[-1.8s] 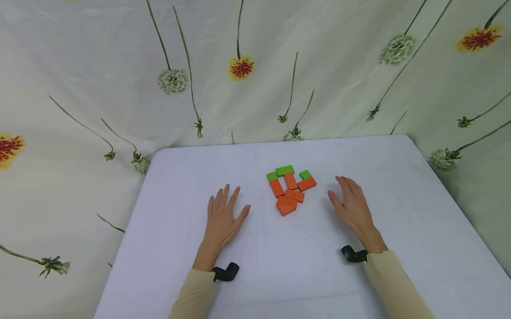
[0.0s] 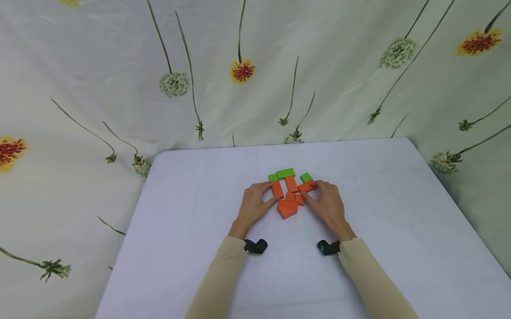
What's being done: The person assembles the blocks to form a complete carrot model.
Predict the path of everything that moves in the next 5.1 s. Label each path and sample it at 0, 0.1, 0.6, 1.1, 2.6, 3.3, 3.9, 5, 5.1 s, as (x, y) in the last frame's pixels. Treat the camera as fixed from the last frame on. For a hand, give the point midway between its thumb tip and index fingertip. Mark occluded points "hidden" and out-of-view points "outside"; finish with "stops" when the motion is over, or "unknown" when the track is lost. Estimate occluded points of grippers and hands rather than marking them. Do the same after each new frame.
orange rectangular block: (278, 190) (278, 190) (276, 190) (274, 191) (284, 225) stops
orange rectangular block: (307, 187) (307, 187) (308, 186) (309, 186) (302, 211) (295, 223) (291, 224) stops
left hand: (266, 191) (266, 190) (265, 189) (263, 190) (273, 225) (272, 226) stops
right hand: (297, 190) (297, 190) (297, 187) (299, 186) (293, 210) (285, 223) (283, 224) stops

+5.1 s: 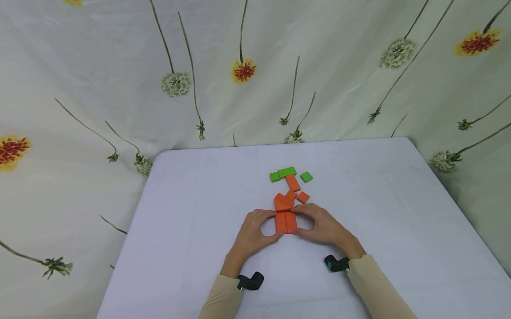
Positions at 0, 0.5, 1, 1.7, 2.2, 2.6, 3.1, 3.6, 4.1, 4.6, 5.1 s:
orange rectangular block: (284, 201) (284, 201) (284, 201) (284, 201) (284, 200) (287, 197) (295, 201) (301, 212) (302, 221) stops
right hand: (282, 221) (284, 208) (278, 199) (275, 200) (275, 200) (277, 196) (285, 201) (292, 212) (290, 221) (290, 222) (292, 210)

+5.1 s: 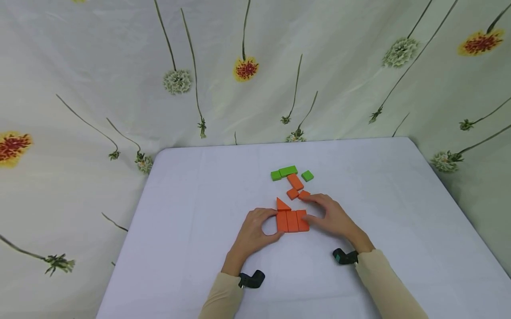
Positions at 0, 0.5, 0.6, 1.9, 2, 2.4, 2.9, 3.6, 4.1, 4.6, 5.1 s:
orange square block: (304, 195) (304, 195) (304, 195) (299, 211) (297, 214) (294, 228) (291, 237) stops
right hand: (293, 208) (297, 196) (297, 196) (290, 212) (289, 215) (286, 228) (282, 238) (281, 238) (283, 226) (288, 199) (285, 196)

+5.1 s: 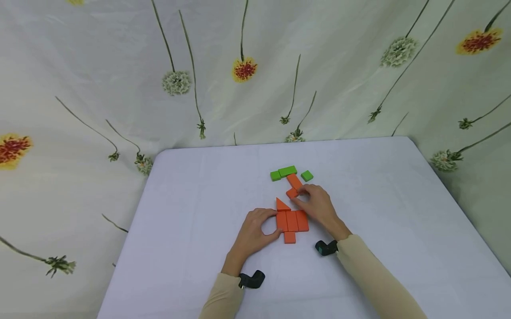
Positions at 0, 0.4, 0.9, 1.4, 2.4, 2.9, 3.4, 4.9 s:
orange square block: (292, 193) (292, 194) (296, 198) (298, 207) (302, 234) stops
right hand: (284, 197) (285, 196) (289, 199) (292, 208) (296, 234) (294, 238) (294, 237) (291, 195)

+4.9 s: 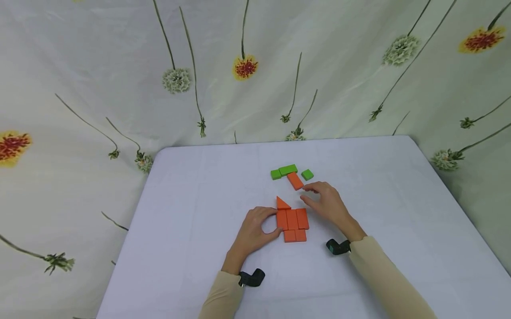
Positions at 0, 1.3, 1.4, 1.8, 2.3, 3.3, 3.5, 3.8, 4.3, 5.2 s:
orange rectangular block: (295, 181) (298, 183) (298, 183) (301, 186) (302, 199) (299, 235) (298, 241) (297, 246) stops
right hand: (292, 194) (293, 186) (293, 186) (297, 189) (299, 202) (298, 236) (297, 241) (296, 246) stops

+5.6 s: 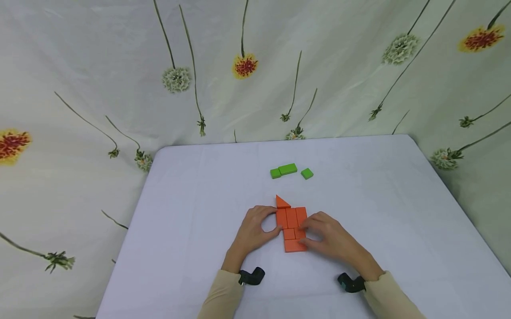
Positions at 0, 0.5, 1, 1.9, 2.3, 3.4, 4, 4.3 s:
orange triangular block: (281, 203) (281, 203) (281, 203) (286, 200) (291, 205) (296, 247) (297, 257) (297, 256)
right hand: (290, 235) (285, 206) (275, 203) (283, 200) (288, 206) (293, 244) (292, 256) (292, 254)

